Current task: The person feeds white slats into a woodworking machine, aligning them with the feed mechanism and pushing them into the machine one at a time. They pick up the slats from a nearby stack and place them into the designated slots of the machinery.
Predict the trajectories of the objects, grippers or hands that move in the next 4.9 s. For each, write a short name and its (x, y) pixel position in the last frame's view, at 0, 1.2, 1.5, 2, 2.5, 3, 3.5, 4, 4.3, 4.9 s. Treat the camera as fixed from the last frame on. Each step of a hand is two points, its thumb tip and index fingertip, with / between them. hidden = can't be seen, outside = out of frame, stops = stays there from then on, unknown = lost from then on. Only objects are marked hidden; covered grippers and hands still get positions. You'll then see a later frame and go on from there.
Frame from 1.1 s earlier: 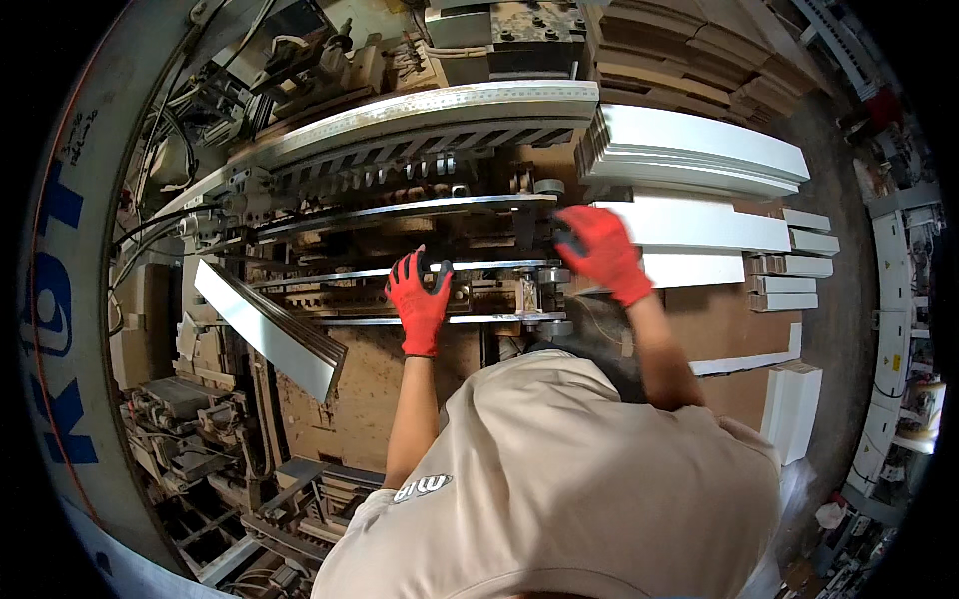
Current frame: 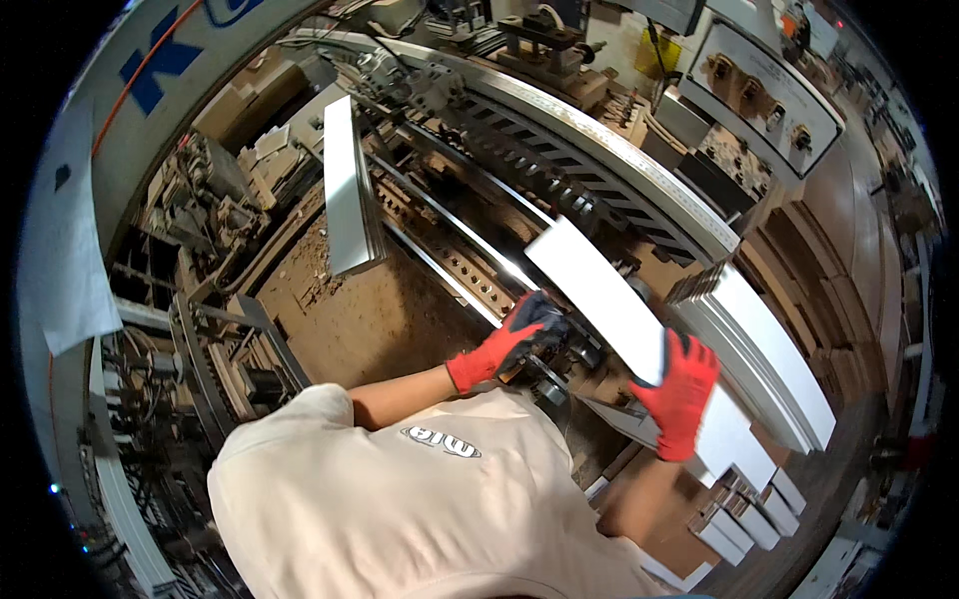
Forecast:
white slat: (607, 299) (529, 173) (479, 162) (511, 158) (505, 159) stops
left hand: (545, 322)/(551, 294) (502, 164)/(471, 154) (478, 154)/(457, 145) (512, 182)/(470, 158) (518, 190)/(475, 156) stops
right hand: (635, 384)/(672, 332) (612, 240)/(611, 241) (594, 219)/(598, 222) (589, 221)/(591, 227) (590, 230)/(591, 227) (515, 291)/(529, 266) stops

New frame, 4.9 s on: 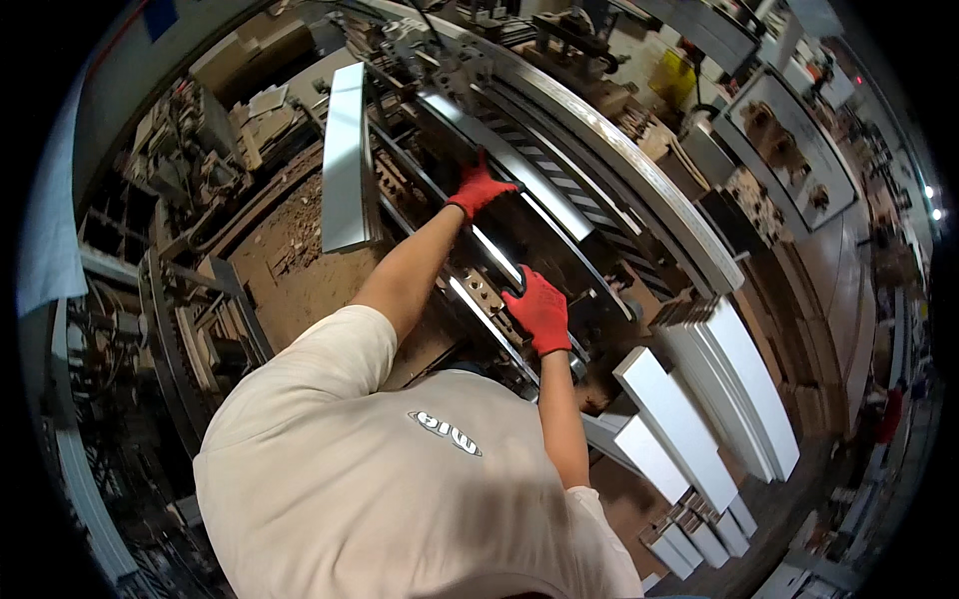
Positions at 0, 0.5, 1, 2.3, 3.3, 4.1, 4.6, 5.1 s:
white slat: (512, 162) (512, 162) (512, 162) (495, 159) (366, 147) (367, 175) hidden hidden
stack of white slats: (348, 159) (348, 159) (348, 159) (348, 159) (348, 159) (361, 182) (400, 193) (407, 194)
left hand: (520, 189)/(480, 146) (518, 189)/(479, 144) (518, 190)/(477, 145) (522, 176)/(495, 174) (364, 166)/(349, 155) (353, 182)/(369, 178) (431, 138)/(390, 115) (429, 139)/(388, 110)

